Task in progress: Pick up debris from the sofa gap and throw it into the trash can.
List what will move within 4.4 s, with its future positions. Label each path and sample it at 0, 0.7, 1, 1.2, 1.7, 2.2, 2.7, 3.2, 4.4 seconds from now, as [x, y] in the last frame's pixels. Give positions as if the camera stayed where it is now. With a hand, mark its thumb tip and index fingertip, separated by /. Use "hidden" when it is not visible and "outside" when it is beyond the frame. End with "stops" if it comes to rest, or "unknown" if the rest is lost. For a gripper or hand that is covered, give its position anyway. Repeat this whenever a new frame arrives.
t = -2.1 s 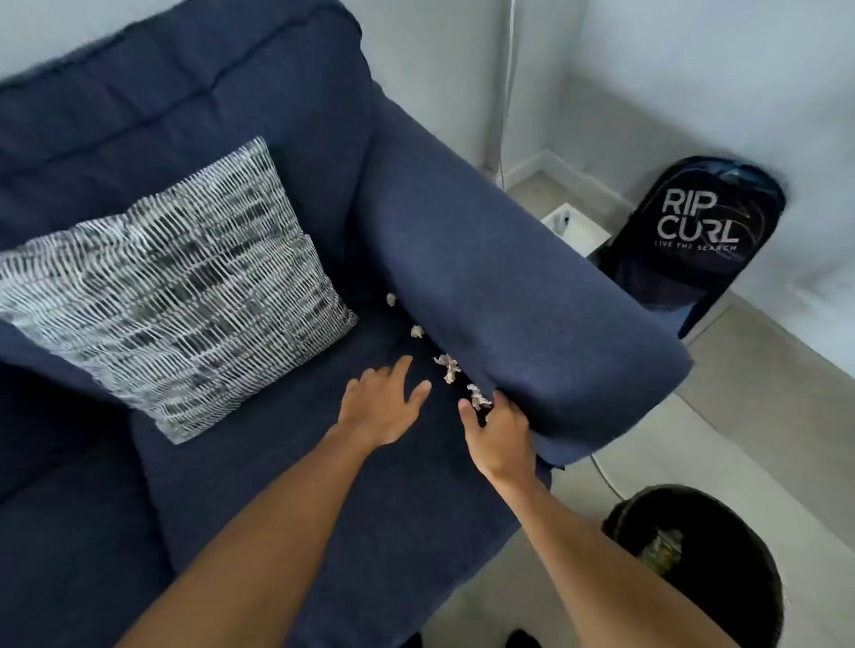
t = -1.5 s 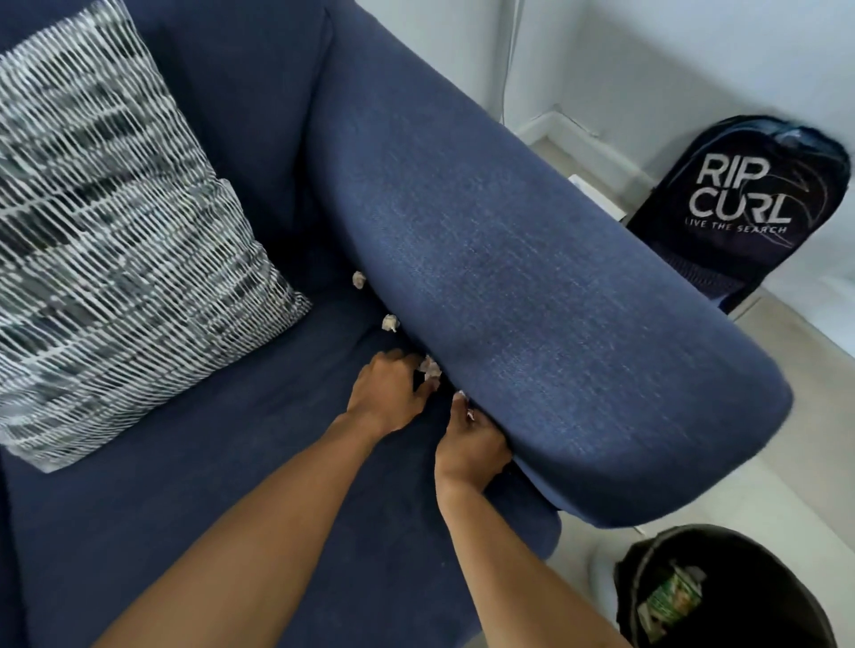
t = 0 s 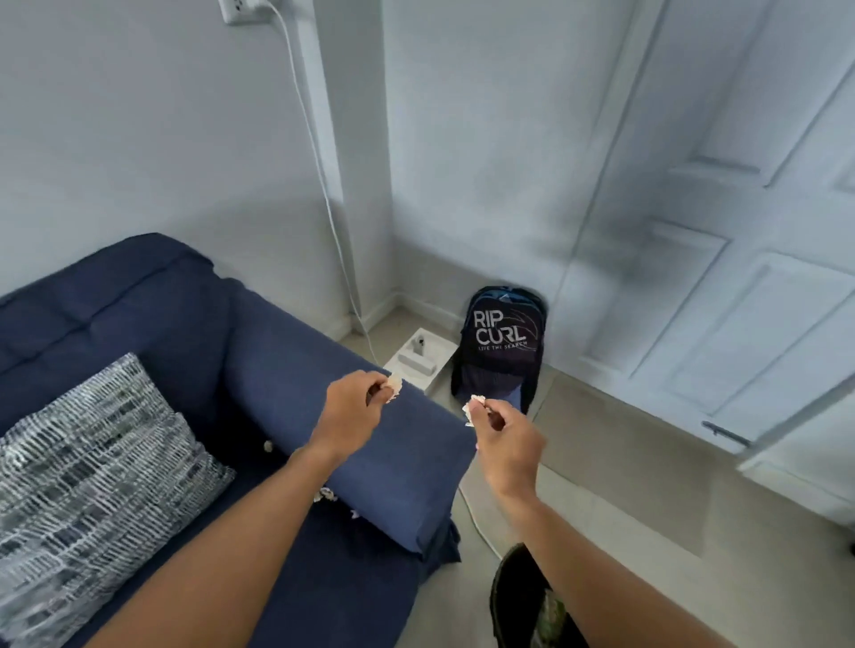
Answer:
flat white paper scrap: [393, 387] [593, 479] [589, 536] [571, 561] [564, 579] hidden hidden hidden hidden
crumpled white paper scrap: [473, 406] [670, 514] [645, 571] [624, 597] [571, 620] hidden hidden hidden hidden
left hand: [386, 391]/[389, 394] [578, 485]/[579, 486] [578, 539]/[575, 542] [560, 563]/[560, 566] [552, 583]/[552, 585] [589, 587]/[564, 528] [579, 512]/[556, 459] [443, 401]/[418, 353] [139, 471]/[113, 431]
right hand: [474, 403]/[470, 415] [668, 516]/[660, 525] [653, 562]/[647, 570] [629, 588]/[627, 595] [605, 595]/[641, 584] [620, 581]/[658, 572] [620, 519]/[658, 502] [512, 392]/[556, 363] [222, 434]/[275, 378]

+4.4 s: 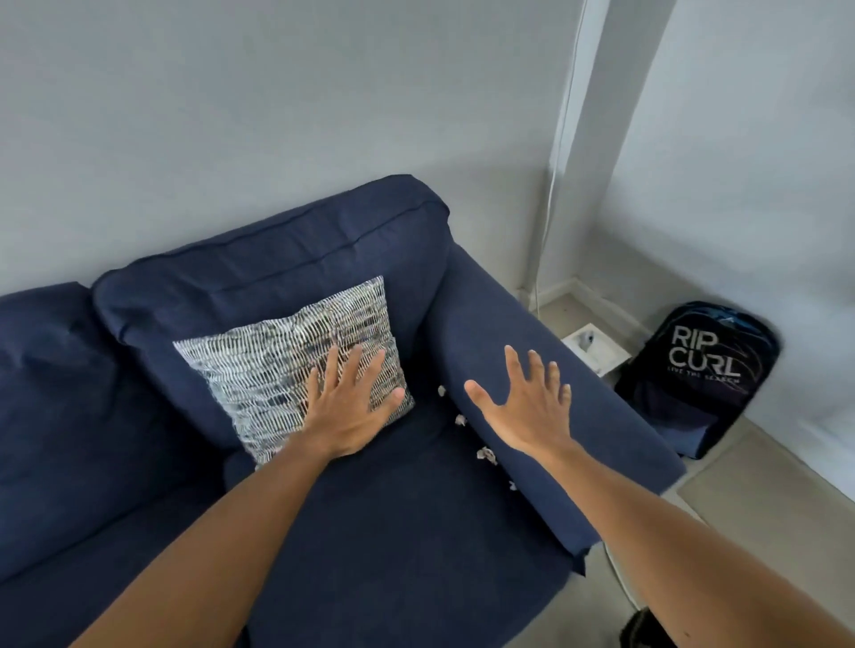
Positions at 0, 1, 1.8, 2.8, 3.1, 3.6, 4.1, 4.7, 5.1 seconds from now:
twisted white paper scrap: [486, 456] [486, 456] [493, 458] [527, 370] [635, 362] outside outside outside outside
tiny white paper scrap: [513, 486] [513, 486] [512, 484] [594, 380] [730, 384] outside outside outside hidden
left hand: [400, 388]/[380, 347] [474, 469]/[470, 447] [486, 458]/[484, 463] [522, 369]/[525, 375] [631, 358]/[633, 369] [844, 455]/[840, 454] outside [792, 647]/[789, 646] [800, 643]/[796, 642]
right hand: [471, 381]/[513, 343] [505, 495]/[520, 493] [510, 487]/[505, 490] [599, 384]/[596, 410] [741, 389]/[729, 391] outside outside outside outside

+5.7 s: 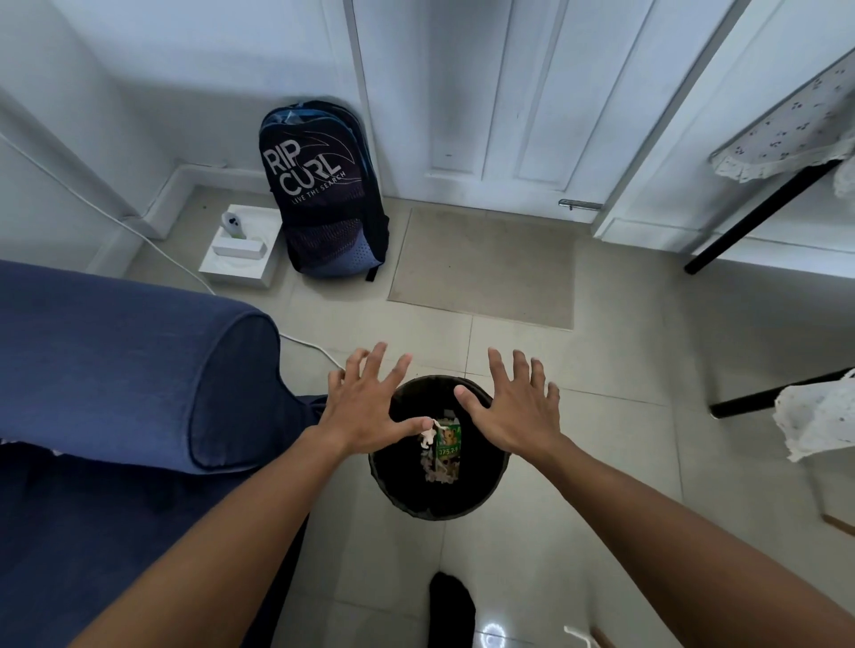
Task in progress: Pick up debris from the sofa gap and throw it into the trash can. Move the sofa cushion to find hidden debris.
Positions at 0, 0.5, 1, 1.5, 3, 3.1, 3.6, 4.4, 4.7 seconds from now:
left hand: [430, 419]/[408, 352] [417, 379]/[388, 311] [102, 205]/[52, 92] unknown
right hand: [460, 385]/[495, 347] [456, 362]/[494, 320] [234, 155]/[324, 83] unknown

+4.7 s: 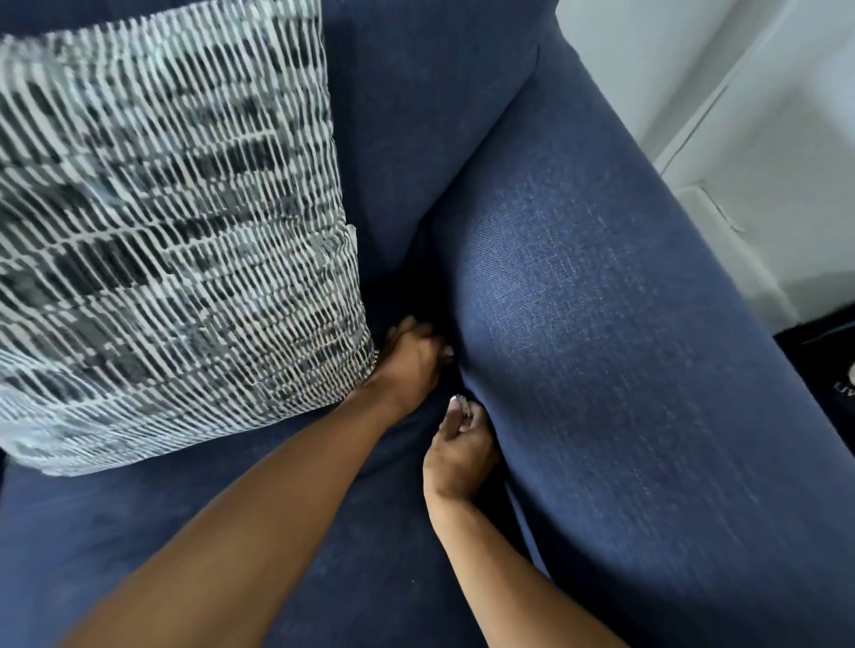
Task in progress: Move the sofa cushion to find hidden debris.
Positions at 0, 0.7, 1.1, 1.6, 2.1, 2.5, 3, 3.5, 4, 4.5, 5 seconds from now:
small white paper wad: [448, 351] [417, 341] [632, 435] outside outside outside outside hidden hidden hidden hidden
small white paper wad: [462, 406] [530, 404] outside hidden outside outside hidden hidden hidden hidden hidden
left hand: [436, 366]/[437, 363] [403, 368]/[397, 363] [654, 535]/[650, 521] outside outside outside outside outside outside unknown
right hand: [457, 402]/[451, 405] [546, 418]/[534, 433] unknown

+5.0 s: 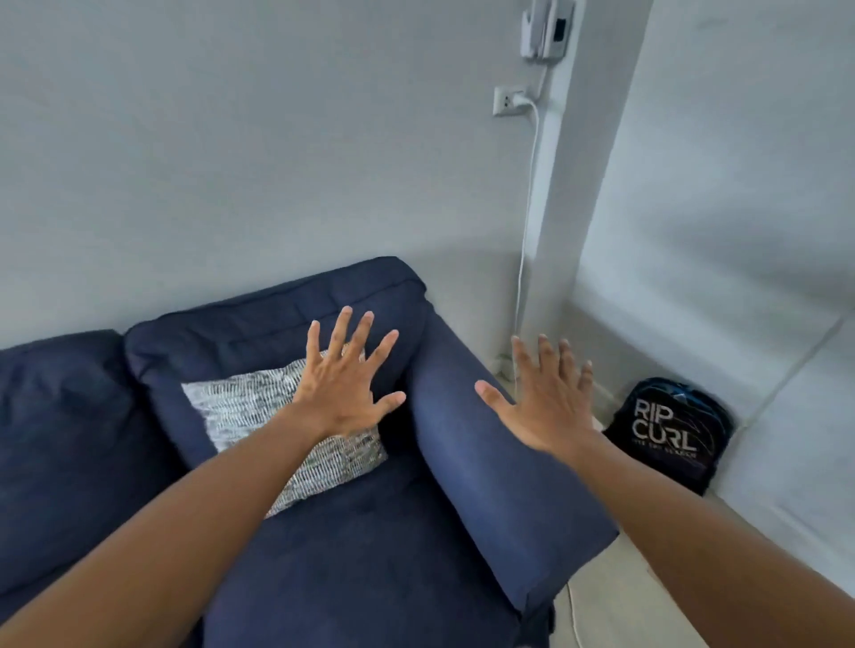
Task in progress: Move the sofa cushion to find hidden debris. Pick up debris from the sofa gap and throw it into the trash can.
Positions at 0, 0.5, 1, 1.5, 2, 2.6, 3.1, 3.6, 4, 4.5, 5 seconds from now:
black and white patterned cushion: [281, 434] [281, 434] [281, 434] [281, 434] [298, 418] [304, 465] [328, 580] [339, 617] [325, 554] stops
left hand: [405, 392]/[393, 328] [170, 376]/[146, 314] [191, 400]/[163, 353] [265, 437]/[236, 408] [269, 429]/[210, 424] [252, 451]/[210, 448] [264, 550]/[222, 555] [277, 607]/[233, 607] [263, 573]/[228, 558] [232, 473]/[196, 454] [222, 430]/[189, 412]
right hand: [482, 383]/[521, 335] [254, 340]/[295, 287] [258, 358]/[292, 313] [316, 408]/[349, 373] [328, 414]/[362, 388] [331, 426]/[352, 416] [356, 518]/[381, 514] [368, 559]/[405, 540] [343, 533]/[368, 491] [310, 442]/[334, 404] [301, 404]/[324, 370]

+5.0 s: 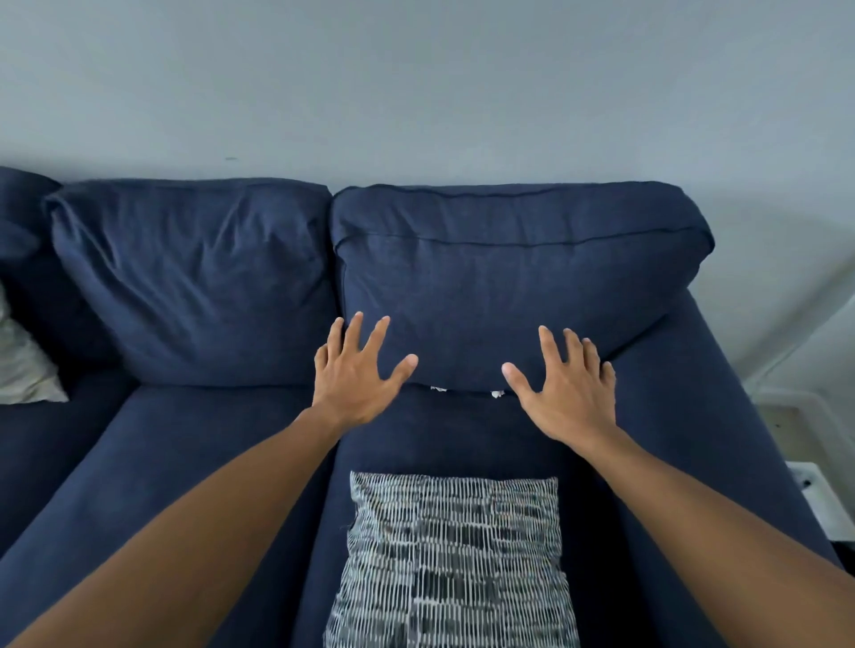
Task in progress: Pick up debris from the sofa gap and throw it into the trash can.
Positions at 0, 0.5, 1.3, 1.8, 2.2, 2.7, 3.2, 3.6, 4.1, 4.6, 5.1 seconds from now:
small white paper scrap: [438, 389] [438, 389] [444, 388] [440, 391] [424, 385] [440, 321] [513, 54] outside outside outside outside
small white paper wad: [497, 394] [497, 394] [497, 393] [500, 393] [507, 387] [575, 317] outside hidden hidden hidden outside
left hand: [411, 356]/[382, 315] [430, 384]/[407, 359] [444, 386]/[430, 398] [438, 389]/[431, 398] [426, 386]/[428, 388] [444, 319]/[443, 324] [548, 41]/[533, 67] outside unknown
right hand: [510, 365]/[548, 327] [497, 389]/[527, 364] [490, 392]/[505, 397] [497, 395]/[500, 404] [503, 390]/[505, 396] [569, 319]/[571, 336] outside unknown

